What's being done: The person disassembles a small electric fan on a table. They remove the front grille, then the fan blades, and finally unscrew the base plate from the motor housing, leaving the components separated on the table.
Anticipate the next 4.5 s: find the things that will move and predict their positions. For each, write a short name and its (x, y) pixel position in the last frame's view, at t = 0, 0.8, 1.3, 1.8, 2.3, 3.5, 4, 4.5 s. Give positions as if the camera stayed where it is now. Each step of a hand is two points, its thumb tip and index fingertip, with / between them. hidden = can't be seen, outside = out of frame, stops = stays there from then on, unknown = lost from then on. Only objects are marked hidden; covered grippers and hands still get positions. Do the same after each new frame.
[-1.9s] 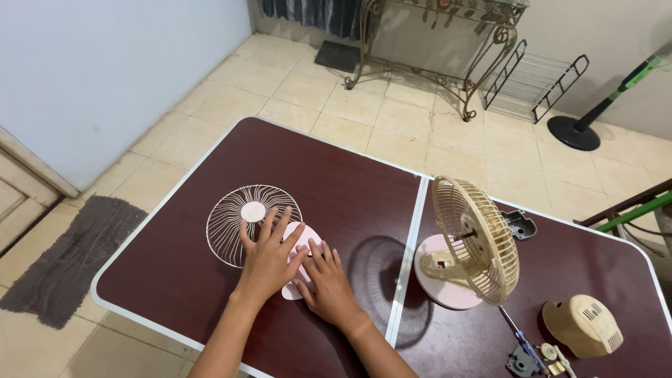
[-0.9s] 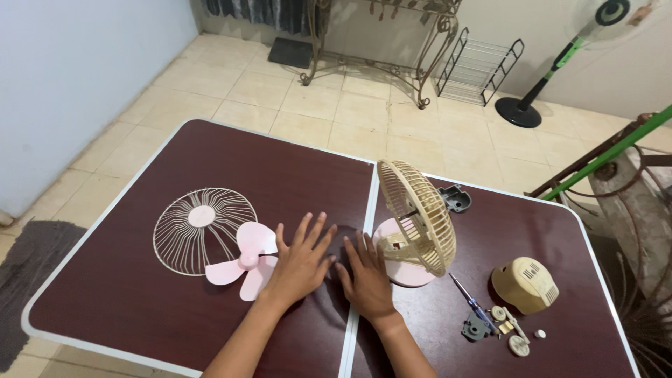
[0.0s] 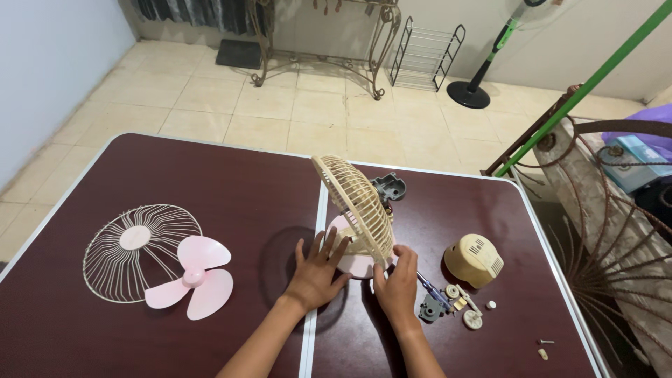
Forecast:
left hand: (348, 277)/(345, 238) (351, 297)/(343, 246) (355, 311)/(346, 249) (344, 301)/(349, 244) (363, 290)/(356, 277) (367, 220)/(355, 165) (354, 253)/(295, 178) (336, 305)/(344, 253)
right hand: (379, 263)/(395, 247) (377, 253)/(389, 235) (371, 271)/(386, 262) (367, 266)/(389, 265) (365, 270)/(386, 266) (368, 268)/(382, 259) (370, 267)/(383, 256) (368, 260)/(380, 242)

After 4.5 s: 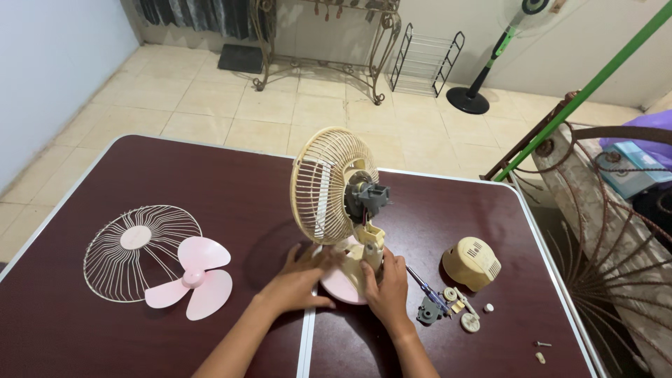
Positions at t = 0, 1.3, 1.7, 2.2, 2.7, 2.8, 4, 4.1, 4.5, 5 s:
cream desk fan body with pink base: (343, 213) (318, 223) (306, 223) (300, 224) (308, 217) (309, 216) stops
left hand: (331, 309)/(339, 256) (331, 295)/(342, 263) (326, 290)/(333, 259) (319, 287)/(324, 255) (330, 270)/(335, 249) (331, 269)/(337, 251) (327, 259)/(337, 235) (327, 260)/(334, 237) (333, 265)/(315, 222) (392, 330)/(405, 290)
right hand: (363, 264)/(376, 246) (355, 239)/(351, 244) (344, 226)/(343, 239) (340, 216)/(338, 240) (375, 213)/(350, 220) (381, 219)/(355, 224) (383, 231)/(373, 223) (382, 240)/(375, 231) (376, 278)/(379, 259) (420, 294)/(429, 282)

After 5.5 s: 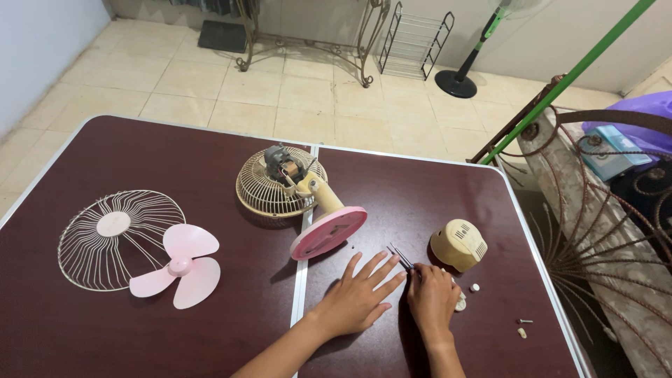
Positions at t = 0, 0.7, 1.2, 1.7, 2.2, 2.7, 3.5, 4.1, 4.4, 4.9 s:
blue-handled screwdriver: (406, 262) (389, 254) (366, 247) (369, 237) (373, 234) (371, 233) (367, 229) (357, 231) stops
left hand: (387, 308)/(402, 274) (345, 251)/(356, 210) (333, 234)/(341, 202) (336, 231)/(340, 205) (342, 224)/(338, 210) (340, 221)/(338, 208) stops
right hand: (414, 272)/(417, 266) (391, 263)/(397, 256) (371, 257)/(376, 248) (369, 254)/(374, 246) (371, 253)/(375, 246) (370, 251)/(375, 241) (367, 244)/(371, 245) (364, 245)/(369, 246) (365, 242)/(371, 254) (360, 246)/(368, 252)

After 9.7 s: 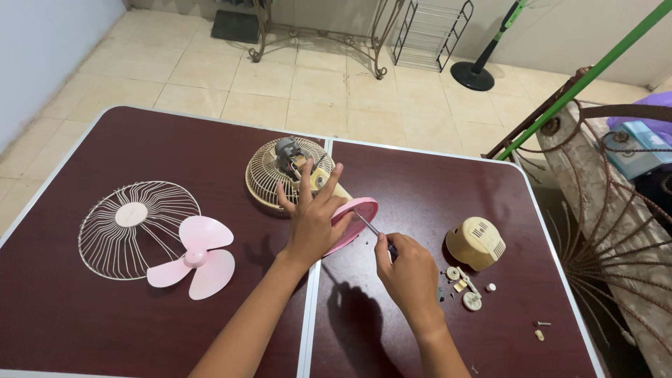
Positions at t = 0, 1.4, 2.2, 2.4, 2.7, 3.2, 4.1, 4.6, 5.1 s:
blue-handled screwdriver: (376, 232) (375, 236) (376, 236) (374, 235) (376, 235) (376, 235) (376, 236) (395, 246) (396, 249)
right hand: (381, 237)/(385, 243) (370, 243)/(379, 238) (368, 241)/(382, 241) (373, 239)/(382, 242) (368, 243)/(385, 239) (372, 241)/(383, 239) (373, 241)/(380, 238) (388, 248)/(397, 244) (393, 259)/(402, 259)

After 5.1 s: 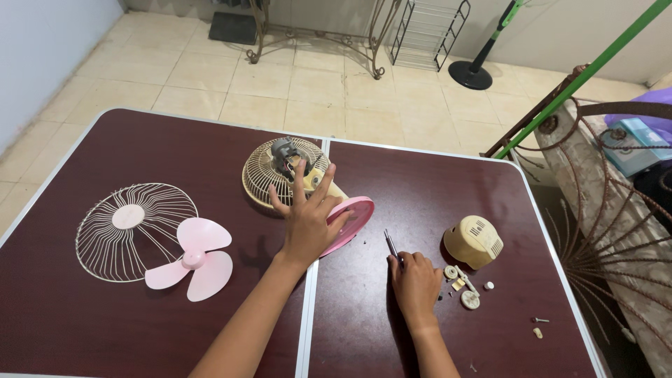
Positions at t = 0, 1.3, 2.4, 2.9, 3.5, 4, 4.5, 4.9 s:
blue-handled screwdriver: (393, 249) hidden (415, 258) (415, 258) (415, 258) (394, 258) (362, 279) (341, 283)
small base screw: hidden (346, 210) (423, 262) (446, 273) hidden hidden (434, 273) (434, 273)
left hand: (351, 216)/(340, 206) (346, 214)/(337, 209) (398, 276)/(407, 247) (415, 299)/(422, 268) (394, 297)/(407, 266) (338, 268)/(316, 237) (323, 261)/(299, 213) (322, 260)/(316, 232)
right hand: (391, 258)/(400, 259) (346, 213)/(348, 210) (419, 263)/(425, 263) (441, 275)/(446, 274) (406, 271)/(412, 266) (387, 261)/(398, 253) (363, 279)/(367, 270) (344, 282)/(349, 274)

